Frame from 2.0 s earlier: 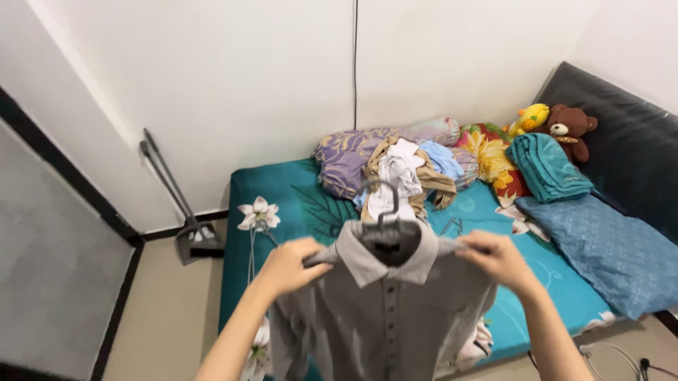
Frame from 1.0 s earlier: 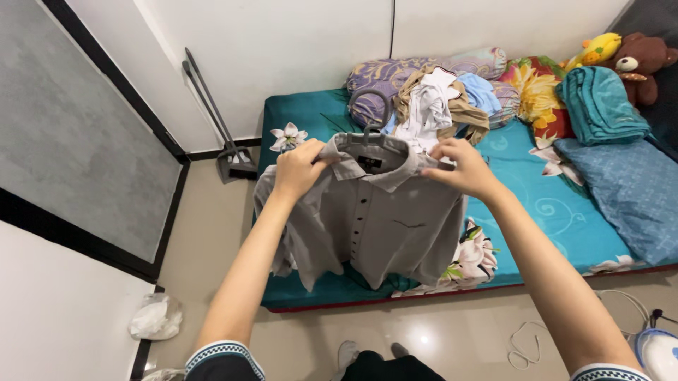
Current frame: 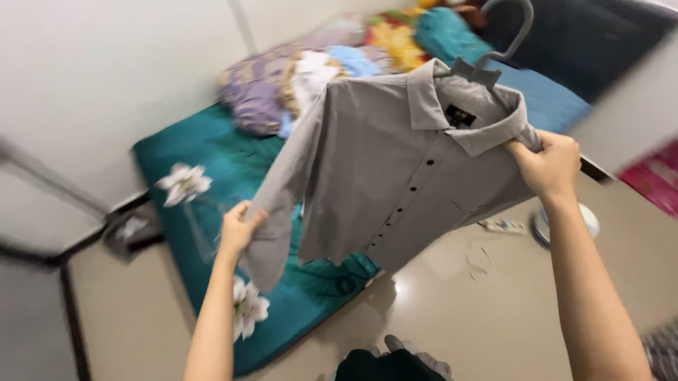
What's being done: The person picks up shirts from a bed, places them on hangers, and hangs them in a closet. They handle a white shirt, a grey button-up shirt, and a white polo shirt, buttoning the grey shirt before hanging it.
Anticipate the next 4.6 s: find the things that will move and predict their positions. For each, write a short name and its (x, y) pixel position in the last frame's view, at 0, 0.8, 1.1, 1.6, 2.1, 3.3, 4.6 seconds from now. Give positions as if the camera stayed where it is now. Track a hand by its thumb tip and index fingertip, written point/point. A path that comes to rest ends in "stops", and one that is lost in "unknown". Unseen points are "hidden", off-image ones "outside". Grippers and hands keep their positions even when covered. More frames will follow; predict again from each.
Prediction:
grey button-up shirt: (408, 175) outside outside outside outside hidden hidden
grey plastic hanger: (477, 72) outside outside outside hidden hidden hidden
left hand: (261, 212)/(264, 213) (578, 310)/(609, 268) outside outside unknown
right hand: (507, 142)/(523, 148) outside outside outside unknown

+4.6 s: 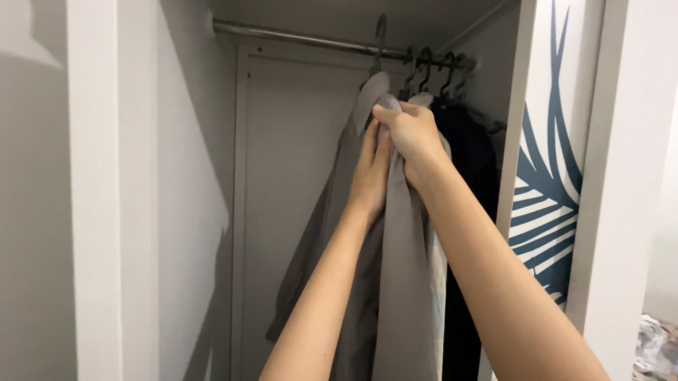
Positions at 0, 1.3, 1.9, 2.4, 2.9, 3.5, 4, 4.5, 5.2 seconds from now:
grey button-up shirt: (381, 243) (379, 255) (357, 304) hidden hidden hidden hidden hidden hidden
left hand: (383, 128)/(381, 115) outside outside outside outside outside outside outside outside
right hand: (379, 108)/(378, 107) outside/(408, 370) outside outside outside outside outside outside outside

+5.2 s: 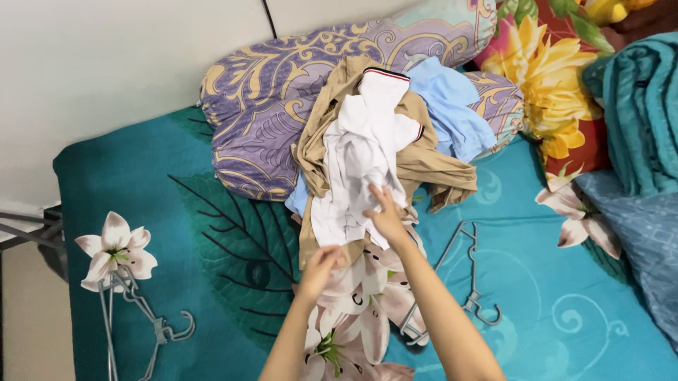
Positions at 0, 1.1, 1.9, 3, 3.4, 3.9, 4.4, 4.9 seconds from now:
white polo shirt with striped collar: (362, 159) (320, 352) outside outside outside outside outside outside
left hand: (336, 255)/(339, 249) (310, 329)/(300, 307) outside outside outside outside outside (293, 352)/(306, 355)
right hand: (364, 215)/(369, 187) outside/(341, 341) outside outside outside outside outside (420, 344)/(417, 332)

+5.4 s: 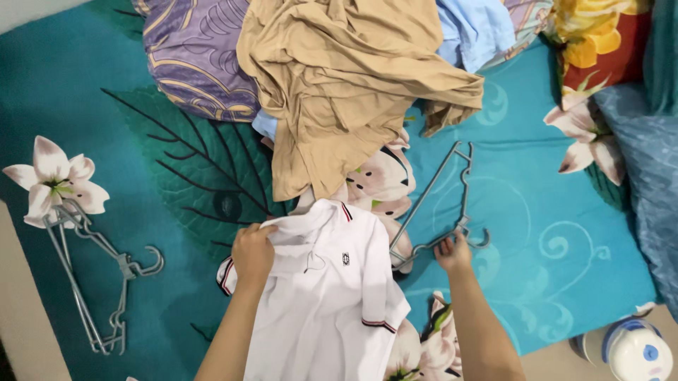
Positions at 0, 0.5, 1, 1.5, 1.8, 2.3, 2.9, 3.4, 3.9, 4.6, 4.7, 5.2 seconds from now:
white polo shirt with striped collar: (318, 296) (317, 306) outside outside outside outside outside outside outside outside outside outside
grey-blue plastic hanger: (450, 217) (500, 212) (466, 314) outside (303, 369) outside outside outside outside outside outside outside
left hand: (265, 238)/(275, 230) (276, 248)/(284, 234) (288, 304)/(301, 280) outside outside outside outside outside outside outside outside outside
right hand: (459, 225)/(453, 227) (498, 218)/(512, 202) (561, 310)/(498, 325) outside (384, 379)/(368, 380) outside outside outside outside outside outside outside

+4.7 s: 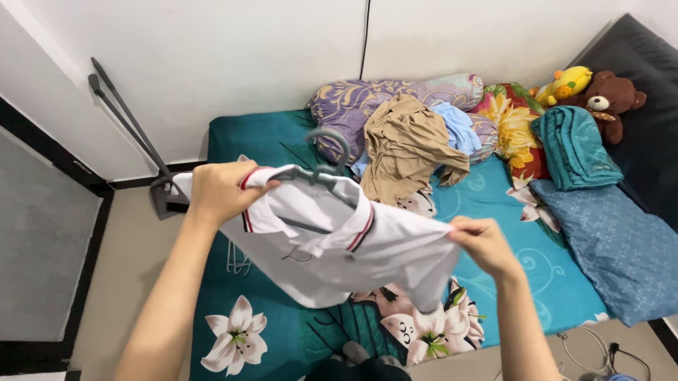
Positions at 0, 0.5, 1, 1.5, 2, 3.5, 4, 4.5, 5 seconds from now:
white polo shirt with striped collar: (328, 249) (309, 249) (320, 241) (311, 243) (312, 242) (325, 251) (331, 252) (337, 245) (357, 222)
grey-blue plastic hanger: (323, 180) (311, 175) (321, 174) (306, 177) (280, 169) (349, 190) (353, 193) (314, 174) (363, 95)
left hand: (281, 185)/(258, 179) (276, 179)/(252, 179) (258, 176)/(242, 177) (275, 186)/(260, 176) (254, 179)/(238, 177) (366, 210)/(347, 204) (353, 199)/(342, 186) (310, 181)/(306, 170) (278, 166)/(264, 143)
right hand: (452, 235)/(445, 232) (404, 239)/(400, 213) (436, 213)/(437, 206) (403, 227)/(402, 202) (409, 210)/(414, 208) (358, 201)/(354, 187) (366, 206)/(367, 190) (413, 205)/(416, 194) (461, 139)/(470, 137)

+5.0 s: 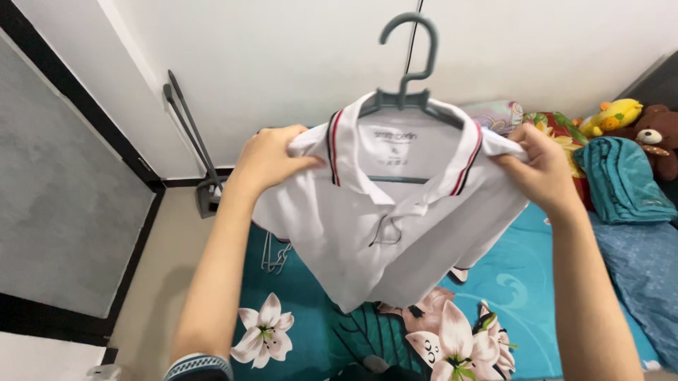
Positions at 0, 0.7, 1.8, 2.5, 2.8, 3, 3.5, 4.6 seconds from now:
white polo shirt with striped collar: (387, 222) (408, 246) (398, 251) (357, 370) outside outside hidden hidden
grey-blue plastic hanger: (403, 106) (441, 139) (420, 155) (291, 294) outside outside hidden hidden
left hand: (320, 163)/(309, 142) (310, 170)/(301, 177) (297, 283)/(303, 275) outside outside outside unknown
right hand: (493, 153)/(502, 152) (500, 191)/(495, 185) (474, 201)/(472, 205) (370, 274)/(364, 270) outside outside outside unknown

